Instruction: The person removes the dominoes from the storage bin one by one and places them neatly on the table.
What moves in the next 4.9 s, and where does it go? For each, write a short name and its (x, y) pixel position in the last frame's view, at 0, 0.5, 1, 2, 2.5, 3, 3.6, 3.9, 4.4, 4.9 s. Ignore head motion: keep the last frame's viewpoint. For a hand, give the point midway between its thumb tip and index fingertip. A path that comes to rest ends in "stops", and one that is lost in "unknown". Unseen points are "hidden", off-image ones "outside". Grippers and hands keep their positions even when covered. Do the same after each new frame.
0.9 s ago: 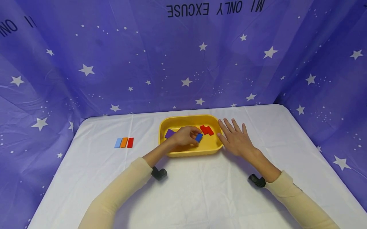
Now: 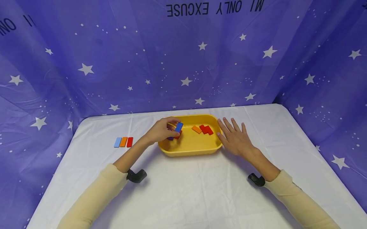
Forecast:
dark blue domino: (179, 127) (151, 123) (130, 128) (114, 137) (112, 140) stops
left hand: (179, 129) (150, 123) (129, 128) (114, 138) (112, 140) (112, 141) (111, 141) (111, 140) (119, 129) (152, 122)

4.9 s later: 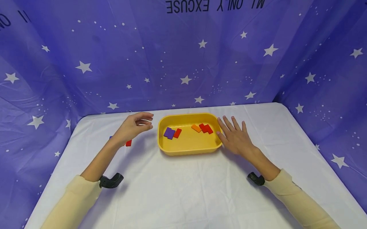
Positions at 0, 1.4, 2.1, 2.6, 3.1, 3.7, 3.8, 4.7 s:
left hand: (151, 121) (195, 127) (196, 126) (196, 129) (197, 129) (199, 133) (199, 133) (197, 127)

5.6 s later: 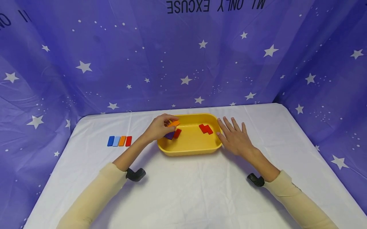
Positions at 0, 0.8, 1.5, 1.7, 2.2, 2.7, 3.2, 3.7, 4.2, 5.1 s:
orange domino: (175, 123) (128, 129) (106, 137) (105, 138) (105, 138) (105, 141) stops
left hand: (176, 124) (127, 128) (105, 136) (104, 137) (104, 137) (103, 131) (135, 119) (175, 119) (198, 126) (202, 128)

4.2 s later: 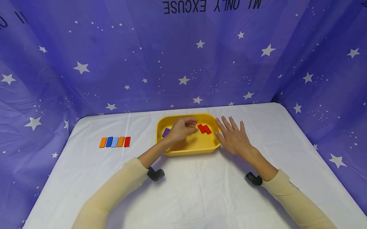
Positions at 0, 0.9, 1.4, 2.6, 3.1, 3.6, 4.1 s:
red domino: (201, 128) (202, 129) (204, 132) (201, 128) (196, 122) (179, 121) (152, 123)
left hand: (196, 126) (201, 128) (202, 131) (204, 129) (198, 123) (180, 121) (153, 122)

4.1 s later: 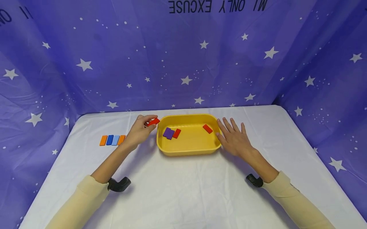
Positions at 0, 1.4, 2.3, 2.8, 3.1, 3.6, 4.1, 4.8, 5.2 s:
red domino: (154, 122) (126, 145) (126, 147) (127, 148) (126, 151) stops
left hand: (155, 121) (125, 146) (125, 148) (125, 149) (125, 144) (150, 138) (182, 133) (200, 125) (204, 123)

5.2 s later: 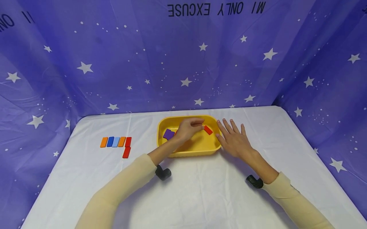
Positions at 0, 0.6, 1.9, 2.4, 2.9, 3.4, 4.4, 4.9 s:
red domino: (208, 130) (208, 130) (208, 133) (208, 133) (206, 128) (196, 128) (159, 126) (137, 134)
left hand: (203, 124) (206, 126) (208, 131) (207, 132) (204, 128) (195, 127) (158, 126) (136, 134)

